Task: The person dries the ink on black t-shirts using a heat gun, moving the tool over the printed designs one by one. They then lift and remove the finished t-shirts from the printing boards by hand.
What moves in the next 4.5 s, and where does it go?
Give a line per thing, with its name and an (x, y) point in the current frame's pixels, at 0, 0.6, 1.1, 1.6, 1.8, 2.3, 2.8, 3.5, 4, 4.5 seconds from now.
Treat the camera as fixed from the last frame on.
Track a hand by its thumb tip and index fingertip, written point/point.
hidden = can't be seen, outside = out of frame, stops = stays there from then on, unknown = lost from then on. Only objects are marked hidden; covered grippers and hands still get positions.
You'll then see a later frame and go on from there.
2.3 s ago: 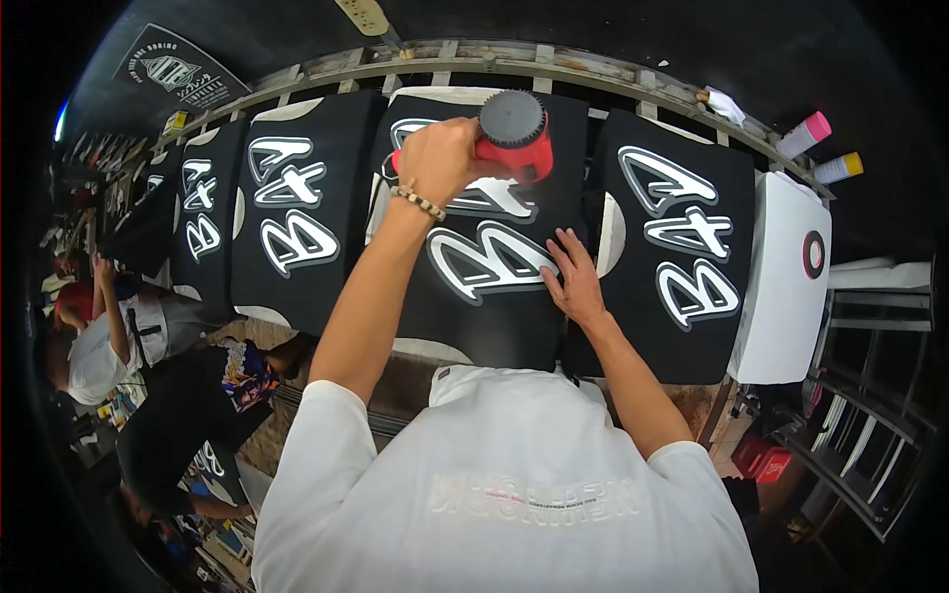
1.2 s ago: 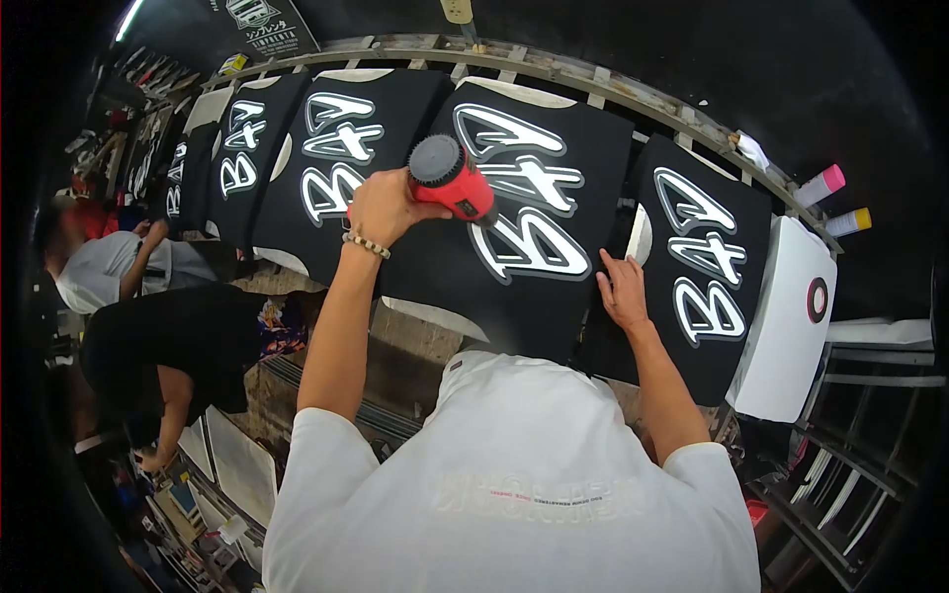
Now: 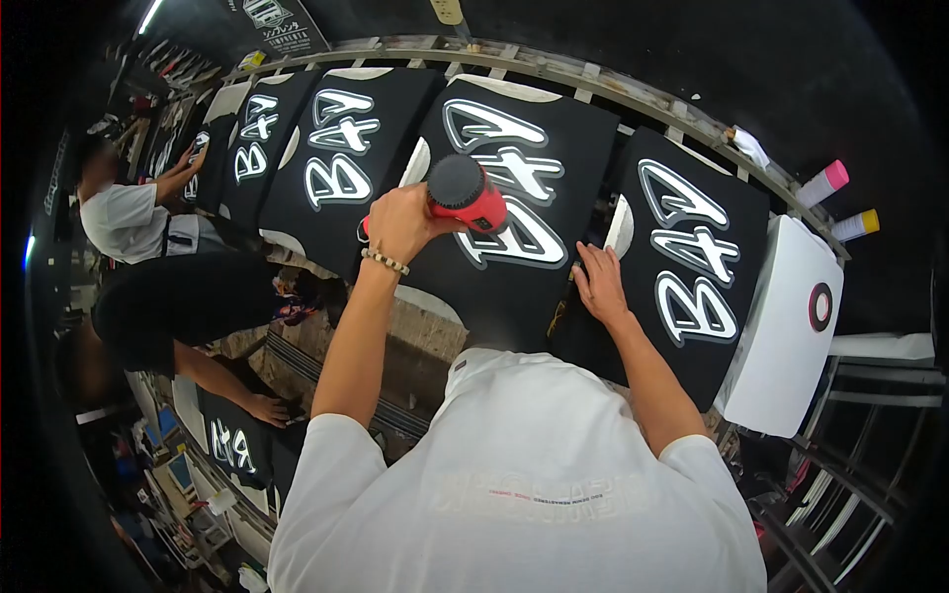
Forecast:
red heat gun: (464, 196) (463, 188) (481, 153) (486, 157) (473, 153) (536, 183) (538, 192) (568, 244) (503, 247) (535, 232)
left hand: (464, 225)/(436, 200) (467, 218)/(438, 192) (480, 184)/(459, 156) (487, 190)/(464, 157) (476, 184)/(448, 155) (533, 219)/(509, 187) (536, 227)/(510, 196) (557, 276)/(541, 239) (498, 282)/(478, 246) (529, 263)/(507, 228)
right hand: (575, 266)/(580, 241) (581, 277)/(584, 258) (584, 275)/(586, 256) (586, 279)/(589, 260) (594, 286)/(597, 267) (601, 284)/(605, 268) stops

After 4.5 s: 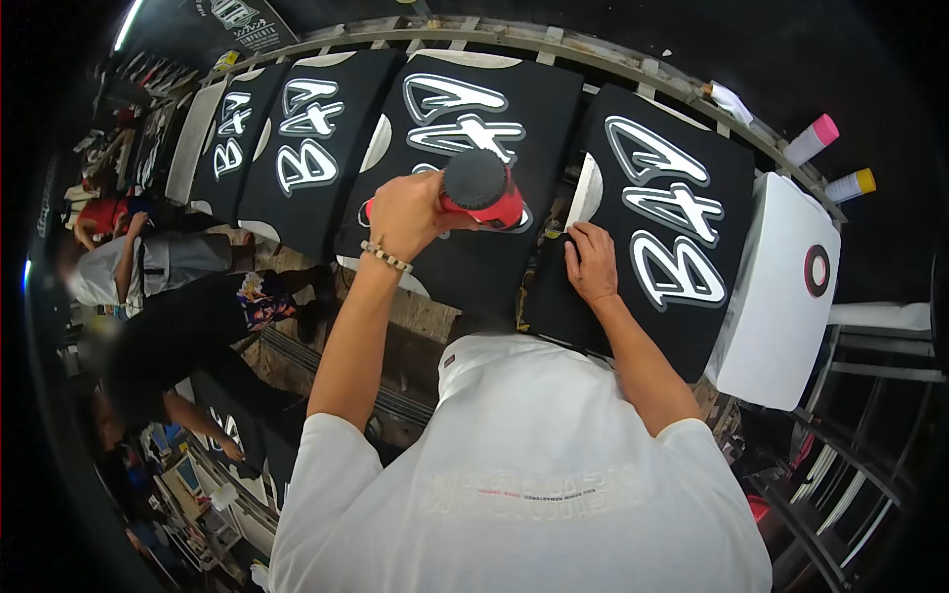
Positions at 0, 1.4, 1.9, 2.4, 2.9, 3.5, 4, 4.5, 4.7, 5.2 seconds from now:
red heat gun: (480, 190) (410, 131) (455, 172) (384, 197) (402, 208) (379, 202) (395, 168) (372, 140) (355, 139) (353, 152)
left hand: (476, 223)/(451, 189) (399, 162)/(387, 131) (436, 202)/(425, 167) (374, 226)/(364, 191) (401, 241)/(382, 205) (383, 233)/(360, 203) (398, 198)/(370, 176) (374, 168)/(350, 150) (356, 167)/(334, 148) (354, 182)/(328, 165)
right hand: (569, 241)/(571, 225) (559, 235)/(568, 221) (551, 230)/(563, 212) (534, 213)/(539, 191) stops

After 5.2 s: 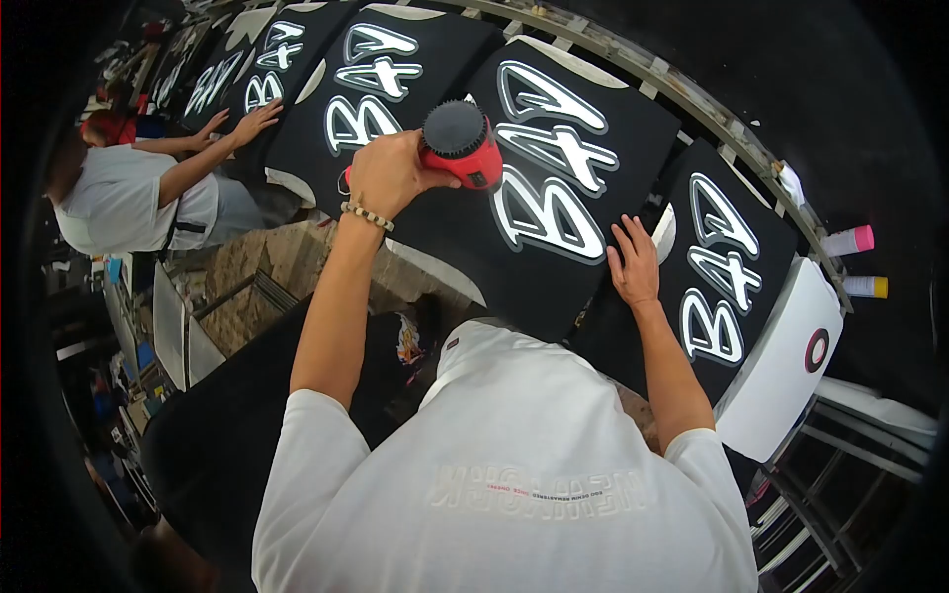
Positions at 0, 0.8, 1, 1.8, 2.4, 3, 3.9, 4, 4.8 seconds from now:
red heat gun: (460, 144) (482, 226) (480, 243) (463, 155) (509, 201) (528, 210) (717, 427) (716, 409) (723, 380)
left hand: (455, 179)/(424, 149) (481, 264)/(451, 236) (484, 279)/(457, 250) (467, 190)/(434, 162) (506, 234)/(484, 196) (524, 242)/(500, 206) (712, 447)/(711, 426) (708, 430)/(710, 413) (714, 405)/(711, 381)

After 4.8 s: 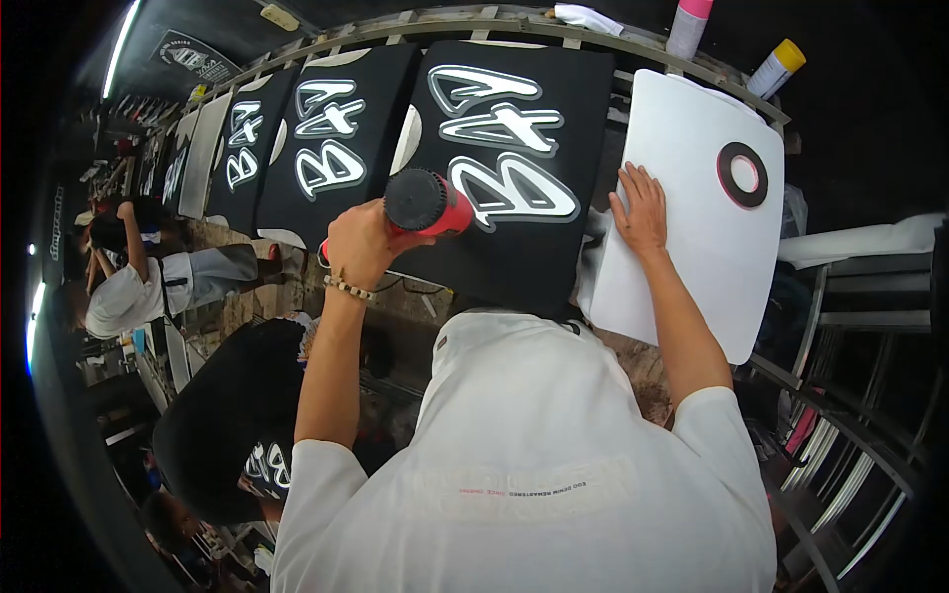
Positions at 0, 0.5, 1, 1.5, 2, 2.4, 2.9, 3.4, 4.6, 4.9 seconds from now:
red heat gun: (426, 206) (492, 194) (566, 179) (522, 146) (508, 169) (542, 166) (462, 143) (487, 124) (534, 125) (554, 148)
left hand: (432, 240)/(401, 212) (496, 228)/(466, 196) (559, 216)/(529, 180) (521, 184)/(494, 151) (503, 199)/(486, 161) (529, 196)/(507, 162) (459, 174)/(441, 145) (483, 155)/(461, 129) (526, 158)/(504, 127) (539, 180)/(518, 145)

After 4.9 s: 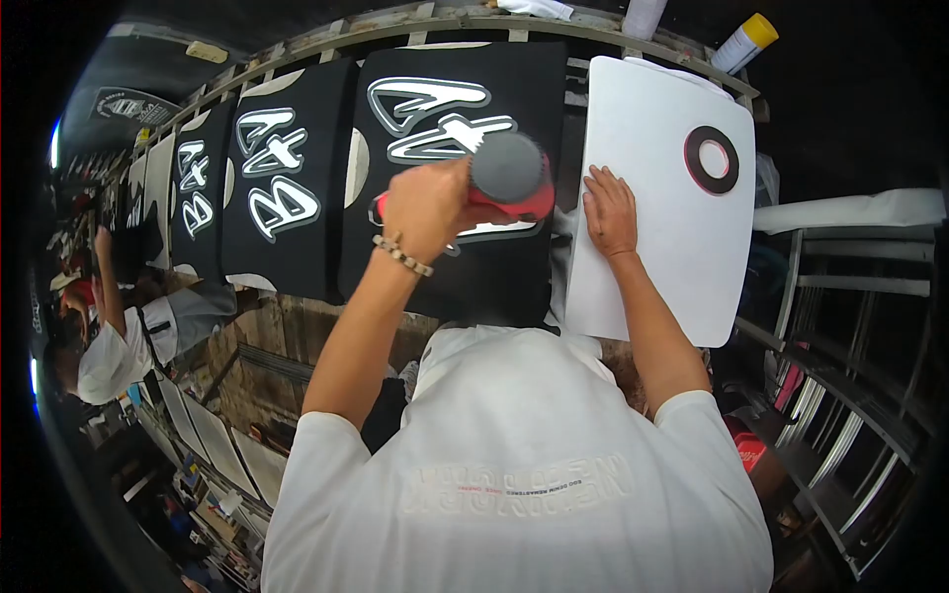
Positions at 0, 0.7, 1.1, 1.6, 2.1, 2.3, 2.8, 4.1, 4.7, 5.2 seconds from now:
red heat gun: (509, 178) (405, 168) (450, 186) (519, 213) (401, 252) (385, 269) (433, 220) (384, 185) (337, 173) (349, 176)
left hand: (496, 216)/(469, 180) (418, 205)/(384, 179) (458, 222)/(426, 194) (520, 250)/(484, 221) (417, 284)/(381, 261) (399, 298)/(367, 274) (447, 253)/(409, 227) (395, 216)/(358, 200) (347, 204)/(319, 187) (358, 209)/(328, 190)
right hand: (587, 192)/(587, 175) (576, 194)/(580, 176) (553, 172)/(549, 150) (560, 164)/(555, 150) (550, 174)/(547, 150) (549, 174)/(547, 150) (532, 183)/(526, 161) (529, 178)/(522, 156) stops

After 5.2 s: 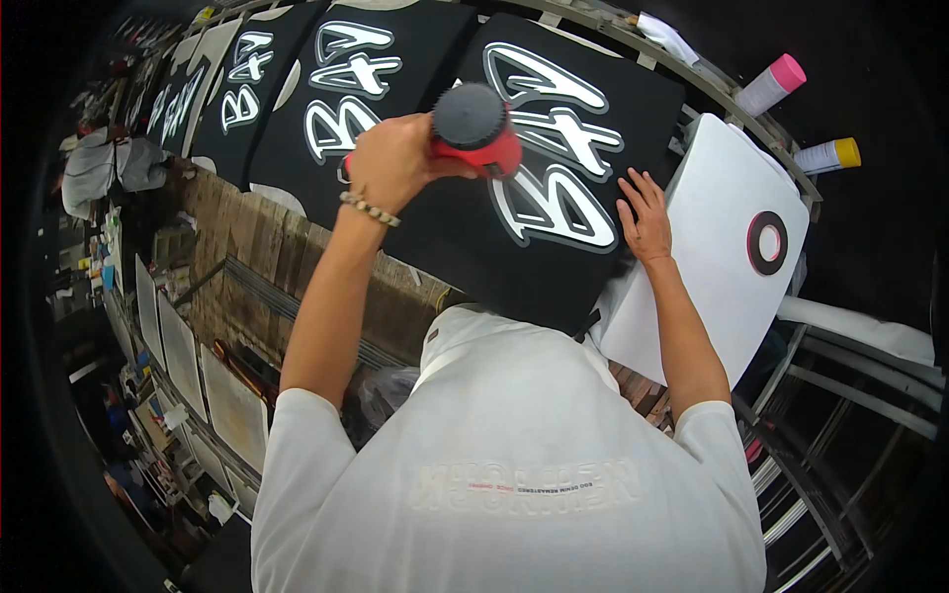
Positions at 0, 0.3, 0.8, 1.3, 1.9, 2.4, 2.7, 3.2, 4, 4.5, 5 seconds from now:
red heat gun: (474, 130) (517, 138) (438, 137) (450, 181) (477, 245) (427, 194) (431, 139) (524, 172) (550, 158) (612, 119) (621, 105)
left hand: (472, 169)/(443, 134) (507, 175)/(477, 139) (443, 178)/(405, 146) (455, 222)/(421, 191) (488, 282)/(453, 250) (437, 232)/(406, 199) (434, 179)/(406, 145) (503, 196)/(492, 154) (528, 176)/(540, 132) (589, 146)/(595, 102) (595, 125)/(607, 84)
right hand: (621, 198)/(621, 177) (620, 198)/(621, 177) (621, 198)/(622, 177) (620, 198)/(621, 177) (620, 198)/(621, 177) (607, 213)/(617, 183) (607, 220)/(619, 192) (627, 238)/(634, 227) (647, 201)/(657, 179) (659, 202)/(665, 186) (645, 228)/(665, 209)

